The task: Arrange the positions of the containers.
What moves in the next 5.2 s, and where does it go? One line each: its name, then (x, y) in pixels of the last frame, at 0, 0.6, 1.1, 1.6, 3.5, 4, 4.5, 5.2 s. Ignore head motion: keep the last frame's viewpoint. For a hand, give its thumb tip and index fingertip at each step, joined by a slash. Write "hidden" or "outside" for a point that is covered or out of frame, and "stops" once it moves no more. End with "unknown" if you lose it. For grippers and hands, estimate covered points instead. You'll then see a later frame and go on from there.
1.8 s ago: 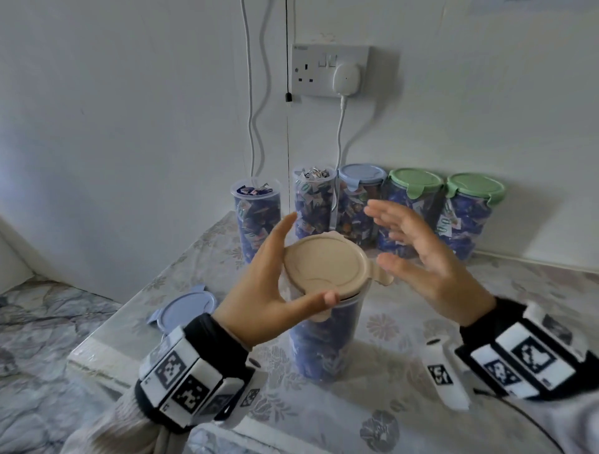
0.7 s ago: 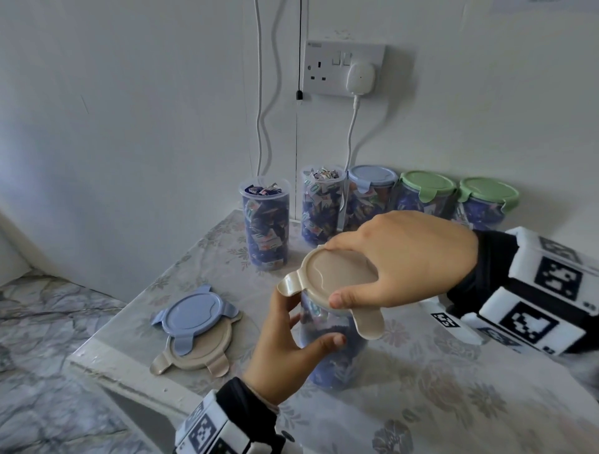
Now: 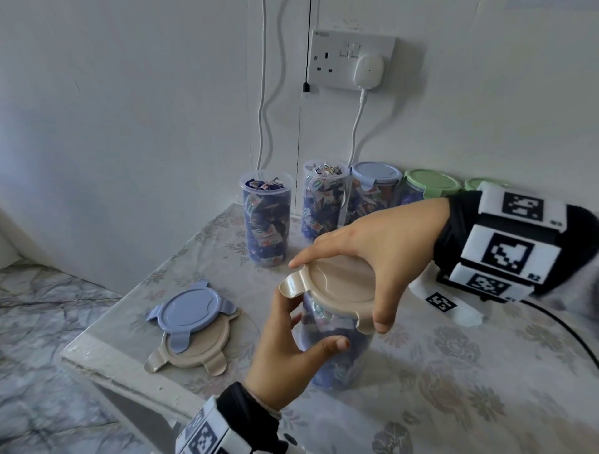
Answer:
clear container of blue sweets: (335, 335) (333, 337) (347, 342) (347, 342) (353, 338) (352, 344) (347, 342) (363, 349)
beige clip lid: (342, 280) (340, 282) (357, 284) (353, 289) hidden (356, 288) (352, 290) (369, 288)
left hand: (345, 338)/(312, 273) (360, 365)/(311, 278) (363, 363)/(320, 291) (363, 362)/(320, 289) (359, 353)/(324, 278) (368, 366)/(323, 284) (352, 361)/(319, 280) (363, 362)/(331, 293)

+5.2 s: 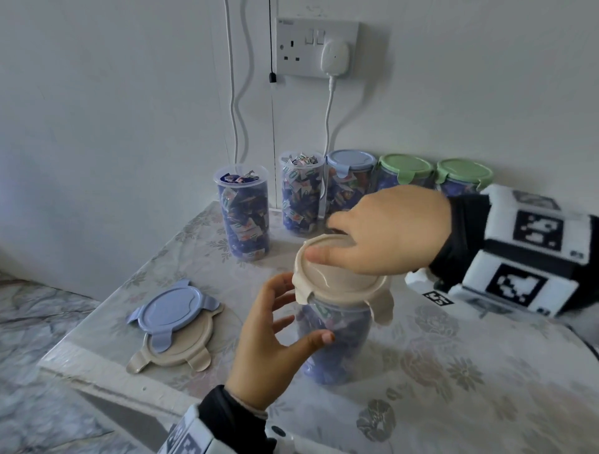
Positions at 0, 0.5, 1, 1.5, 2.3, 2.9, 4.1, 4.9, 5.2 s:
clear container of blue sweets: (334, 328) (330, 329) (330, 326) (404, 316) (498, 270) (476, 233) (486, 240) stops
beige clip lid: (341, 270) (337, 272) (341, 265) (442, 251) (554, 212) (519, 183) (522, 177) stops
clear container of blue sweets: (244, 213) (244, 213) (244, 213) (244, 213) (244, 213) (244, 213) (244, 213) (250, 222) (256, 238)
left hand: (336, 340)/(305, 277) (335, 336)/(306, 276) (344, 337)/(305, 251) (443, 313)/(429, 238) (561, 256)/(557, 200) (525, 219)/(510, 173) (332, 209)/(332, 193) (229, 190)/(222, 172) (236, 193)/(231, 180)
right hand: (304, 257)/(338, 244) (370, 317)/(288, 254) (371, 317)/(360, 230) (498, 290)/(490, 225) outside (558, 198)/(567, 174) (379, 216)/(379, 207) (255, 176)/(260, 163) (263, 198)/(263, 171)

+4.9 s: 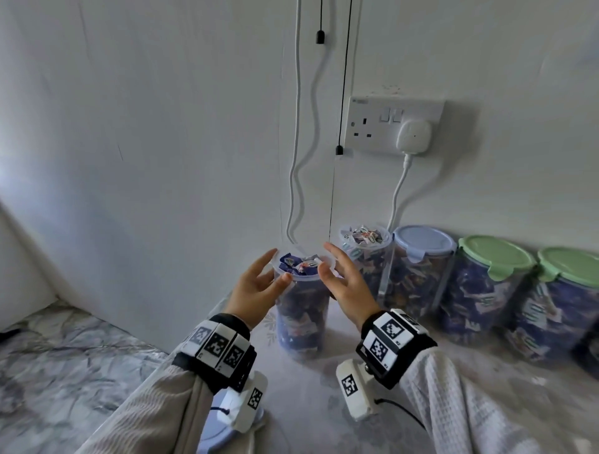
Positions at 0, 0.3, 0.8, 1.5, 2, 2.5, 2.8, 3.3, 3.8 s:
clear container of blue sweets: (302, 304) (314, 340) (326, 400) (325, 413) (326, 433) (326, 433) (321, 431) (319, 425) (316, 420)
blue clip lid: (215, 431) (215, 431) (215, 431) (219, 414) (304, 353) (334, 371) (326, 367) (321, 364) (309, 357)
left hand: (286, 274)/(279, 250) (304, 307)/(293, 272) (312, 402)/(293, 324) (236, 438)/(217, 372) (322, 375)/(312, 305) (356, 437)/(327, 293) outside/(280, 314) (341, 427)/(303, 345) (336, 437)/(306, 351)
right hand: (318, 263)/(320, 242) (338, 317)/(328, 261) (356, 402)/(334, 302) (354, 396)/(335, 305) (408, 352)/(357, 309) (372, 336)/(360, 287) (335, 383)/(292, 315) (316, 400)/(289, 319) (293, 388)/(275, 306)

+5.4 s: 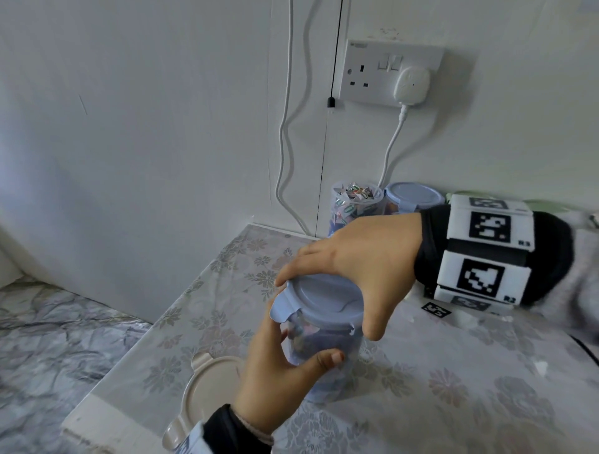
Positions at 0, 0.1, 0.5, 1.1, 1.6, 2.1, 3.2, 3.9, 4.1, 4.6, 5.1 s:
clear container of blue sweets: (323, 344) (326, 349) (343, 358) (338, 355) (341, 368) (351, 374) (361, 379) (368, 376) (375, 373) (575, 380) outside
blue clip lid: hidden (327, 295) (341, 290) (341, 301) (339, 302) (351, 309) (361, 311) (362, 306) (366, 306) (536, 310) outside
left hand: (344, 356)/(309, 288) (345, 361)/(304, 288) (364, 371)/(316, 296) (355, 371)/(311, 297) (359, 385)/(310, 295) (363, 383)/(318, 298) (375, 392)/(327, 302) (376, 380)/(320, 292) (370, 394)/(330, 292) (541, 399)/(509, 294) outside

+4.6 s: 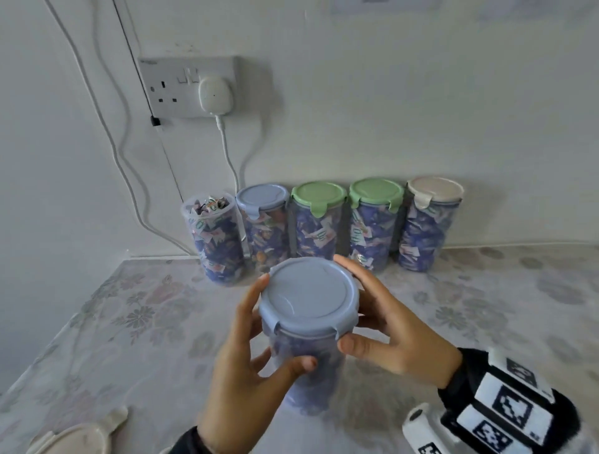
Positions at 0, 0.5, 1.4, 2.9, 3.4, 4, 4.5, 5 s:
clear container of blue sweets: (308, 356) (541, 292) (516, 218) (441, 233) hidden hidden hidden hidden
blue clip lid: (309, 293) (534, 251) (510, 184) hidden hidden hidden hidden hidden
clear container heaped with sweets: (215, 239) (215, 239) (215, 239) (215, 239) (213, 236) (180, 314) (153, 395) (122, 425)
left hand: (316, 373)/(274, 288) (529, 305)/(499, 238) (505, 219)/(481, 180) (193, 225)/(176, 213) (195, 217)/(187, 197) (158, 298)/(141, 282) (127, 403)/(112, 356) (93, 443)/(67, 388)
right hand: (335, 334)/(340, 253) (597, 270)/(551, 228) (540, 186)/(526, 173) (217, 238)/(224, 206) (215, 219)/(222, 199) (198, 258)/(202, 269) (156, 316)/(166, 307) (152, 375)/(141, 372)

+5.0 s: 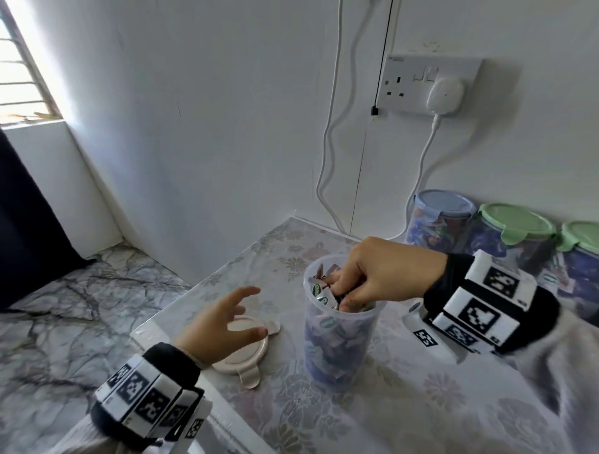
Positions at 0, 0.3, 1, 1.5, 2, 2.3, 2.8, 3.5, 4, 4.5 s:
clear container heaped with sweets: (337, 328) (337, 328) (337, 328) (337, 328) (331, 329) (329, 330) (323, 329) (317, 328) stops
beige clip lid: (240, 346) (244, 341) (283, 250) (345, 271) (333, 272) (330, 276) (316, 265) (308, 271) (313, 275) (314, 281)
left hand: (276, 333)/(268, 287) (272, 361)/(250, 305) (289, 267)/(289, 233) (366, 306)/(347, 222) (345, 353)/(318, 271) (341, 341)/(319, 279) (337, 339)/(321, 282) (338, 339)/(317, 280) (337, 339)/(317, 276) (338, 338)/(318, 273)
right hand: (335, 308)/(325, 302) (333, 309)/(331, 312) (386, 251)/(370, 229) (382, 259)/(369, 225) (352, 309)/(296, 256) (335, 311)/(304, 254) (313, 300)/(306, 239) (309, 309)/(307, 251) (370, 333)/(284, 265) (353, 331)/(284, 276)

